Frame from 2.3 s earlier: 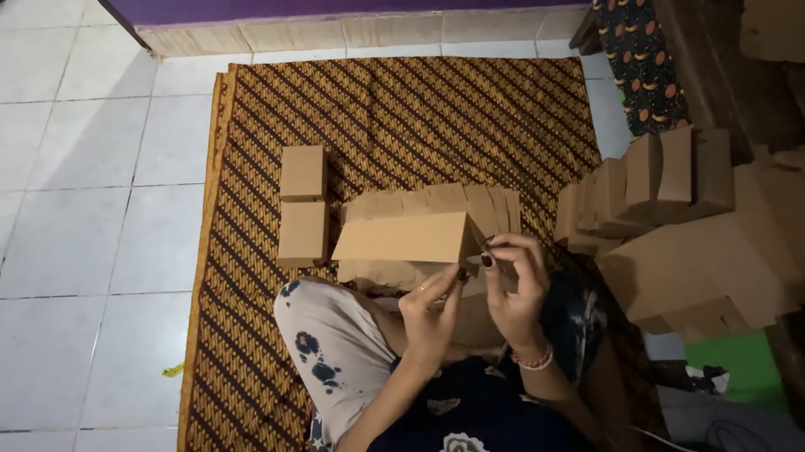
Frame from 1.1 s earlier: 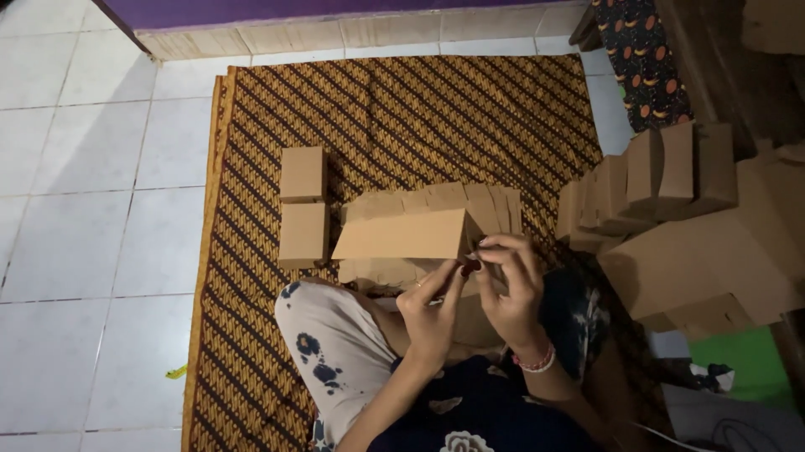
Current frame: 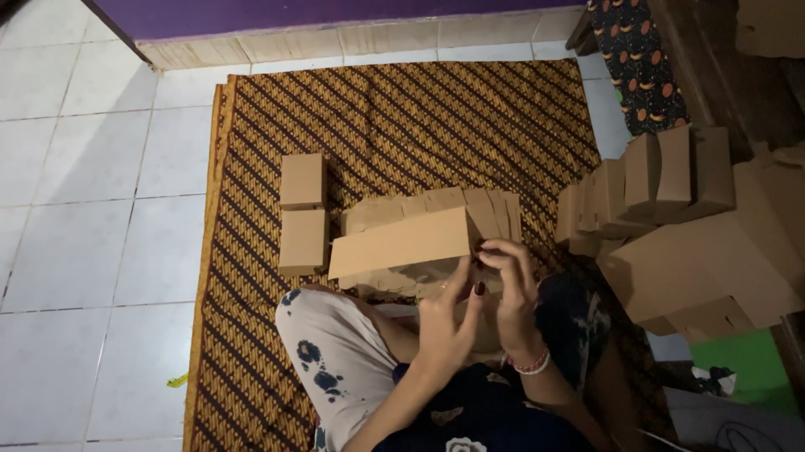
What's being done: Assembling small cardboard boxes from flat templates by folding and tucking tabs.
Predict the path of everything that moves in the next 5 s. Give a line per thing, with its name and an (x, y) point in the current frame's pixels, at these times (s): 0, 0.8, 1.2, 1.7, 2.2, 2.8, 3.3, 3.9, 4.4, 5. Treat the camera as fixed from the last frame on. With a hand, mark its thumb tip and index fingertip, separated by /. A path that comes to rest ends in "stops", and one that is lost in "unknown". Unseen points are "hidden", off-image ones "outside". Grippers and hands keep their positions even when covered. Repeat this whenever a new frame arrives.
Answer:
brown cardboard box template: (406, 247) (472, 249) (466, 261) (427, 234) (435, 241) (436, 241) (440, 251) (409, 266) (405, 258) (404, 259)
left hand: (477, 293)/(465, 258) (422, 252)/(419, 252) (450, 284)/(449, 279) (467, 293)/(463, 278) (474, 299)/(462, 291) (472, 282)/(464, 283) (458, 268)/(463, 289) (470, 260)/(464, 263) (466, 249)/(465, 267) (465, 257)/(469, 264)
right hand: (473, 273)/(479, 255) (555, 237)/(556, 242) (541, 243)/(537, 213) (445, 303)/(444, 274) (463, 281)/(462, 279) (469, 252)/(473, 262) (467, 260)/(462, 258) (477, 244)/(482, 248) (475, 252)/(477, 255) (478, 254)/(479, 260)

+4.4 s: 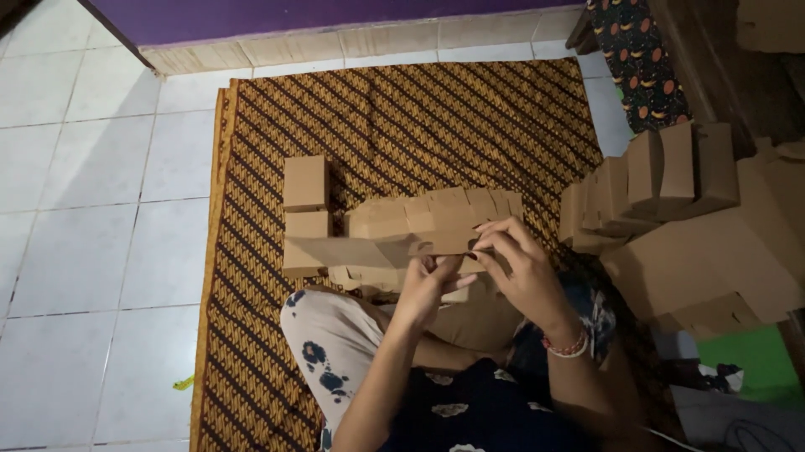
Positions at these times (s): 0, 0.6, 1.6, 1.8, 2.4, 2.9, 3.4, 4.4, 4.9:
brown cardboard box template: (405, 256) (404, 258) (396, 252) (396, 250) (405, 250) (406, 248) (415, 256) (456, 260) (454, 257)
left hand: (466, 247)/(465, 265) (465, 255)/(469, 262) (482, 268)/(463, 259) (474, 265)/(462, 260) (463, 267)/(459, 249) (462, 253)/(451, 234) (481, 265)/(476, 254) (404, 239)/(452, 251) (434, 253)/(434, 242)
right hand: (474, 250)/(477, 253) (478, 252)/(479, 257) (478, 244)/(479, 251) (477, 243)/(480, 248) (481, 253)/(471, 245) (482, 257)/(470, 245) (471, 275)/(460, 250) (497, 250)/(484, 253) (506, 244)/(495, 246)

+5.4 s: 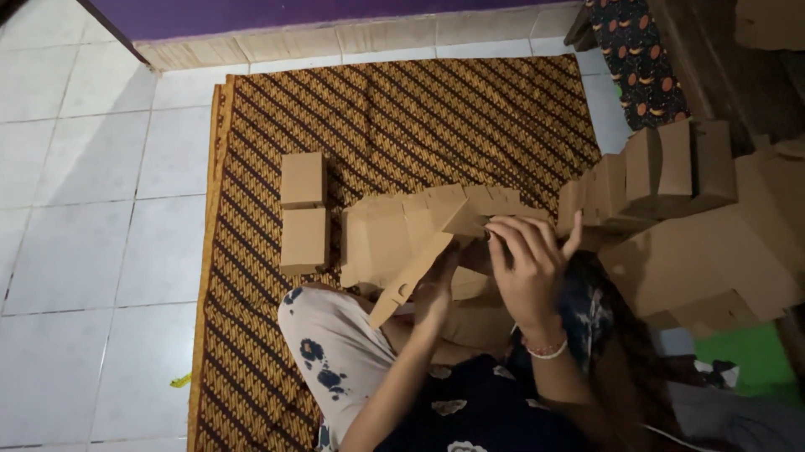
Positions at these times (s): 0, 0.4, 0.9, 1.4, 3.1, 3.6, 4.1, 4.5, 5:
brown cardboard box template: (438, 251) (431, 267) (427, 272) (424, 271) (420, 267) (419, 263) (411, 249) (410, 243) (429, 266)
left hand: (420, 265)/(434, 245) (462, 270)/(459, 250) (452, 275)/(446, 256) (438, 276)/(445, 256) (448, 276)/(451, 255) (450, 262)/(449, 244) (454, 249)/(446, 239) (453, 255)/(449, 248) (439, 252)/(445, 244)
right hand: (489, 229)/(488, 227) (478, 234)/(478, 230) (473, 237)/(474, 236) (471, 239)/(471, 239) (468, 243)/(464, 241) (469, 238)/(471, 242) (470, 252)/(461, 237) (422, 272)/(420, 270) (454, 232)/(454, 233)

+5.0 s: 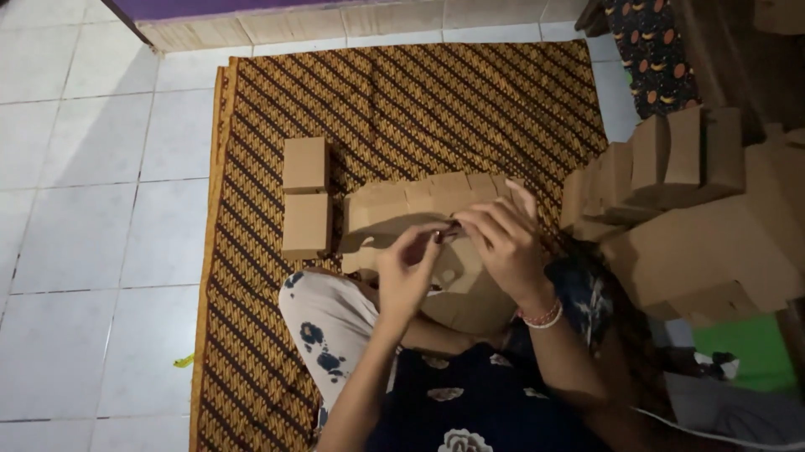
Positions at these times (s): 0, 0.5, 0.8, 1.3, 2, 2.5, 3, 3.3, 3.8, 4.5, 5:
brown cardboard box template: (434, 251) (428, 242) (432, 231) (418, 223) (417, 224) (414, 228) (412, 230) (413, 236) (417, 230) (436, 232) (415, 240)
left hand: (444, 237)/(450, 229) (417, 235)/(415, 234) (430, 238)/(426, 221) (445, 241)/(446, 223) (448, 240)/(443, 223) (450, 241)/(441, 220) (450, 244)/(438, 221) (454, 244)/(441, 221) (466, 244)/(461, 217) (359, 223)/(379, 220) (428, 231)/(433, 237)
right hand: (460, 217)/(459, 218) (464, 222)/(461, 224) (466, 223)/(467, 223) (469, 222)/(470, 223) (467, 224)/(470, 225) (463, 229)/(463, 228) (468, 227)/(469, 229) (464, 230)/(464, 230) (471, 229)/(474, 232) (508, 209)/(506, 213) (479, 233)/(478, 200)

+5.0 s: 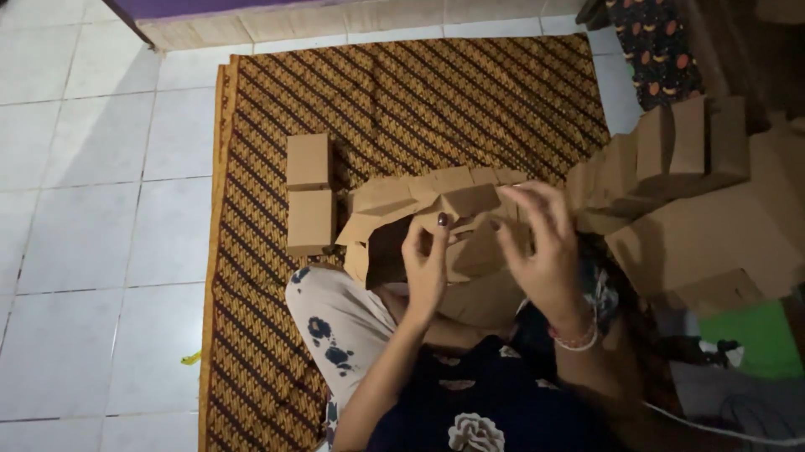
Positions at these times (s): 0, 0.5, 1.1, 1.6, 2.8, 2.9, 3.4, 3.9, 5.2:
brown cardboard box template: (434, 229) (466, 218) (441, 233) (430, 222) (419, 231) (418, 230) (425, 227) (427, 224) (416, 213)
left hand: (447, 219)/(451, 226) (472, 245)/(466, 231) (472, 245)/(468, 222) (464, 223)/(474, 222) (447, 218)/(460, 214) (446, 219)/(458, 215) (442, 221)/(453, 223) (452, 219)/(461, 225) (409, 215)/(407, 206)
right hand: (499, 220)/(500, 187) (434, 225)/(436, 213) (446, 220)/(456, 219) (462, 198)/(471, 200) (456, 199)/(462, 200) (455, 199)/(461, 201) (459, 216)/(461, 213) (465, 224)/(463, 212) (488, 216)/(485, 196)

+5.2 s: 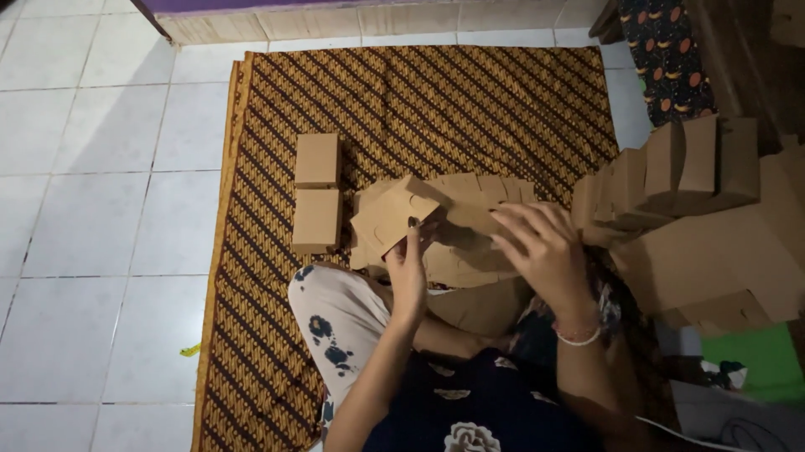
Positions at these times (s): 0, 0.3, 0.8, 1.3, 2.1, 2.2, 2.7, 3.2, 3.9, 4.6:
brown cardboard box template: (421, 223) (405, 219) (414, 223) (425, 224) (430, 232) (431, 231) (430, 227) (439, 225) stops
left hand: (414, 225)/(413, 215) (419, 231)/(416, 219) (403, 230)/(418, 233) (423, 218)/(436, 218) (439, 239)/(428, 220) (458, 246)/(433, 218) (443, 240)/(438, 233) (445, 227)/(446, 247) (442, 222)/(451, 239) (447, 236)/(437, 225)
right hand: (493, 230)/(492, 211) (451, 222)/(449, 195) (476, 208)/(456, 200) (479, 214)/(456, 213) (454, 219)/(452, 218) (457, 215)/(454, 216) (464, 214)/(462, 211) (467, 215)/(470, 214) (465, 217)/(466, 215) (466, 223)/(467, 224)

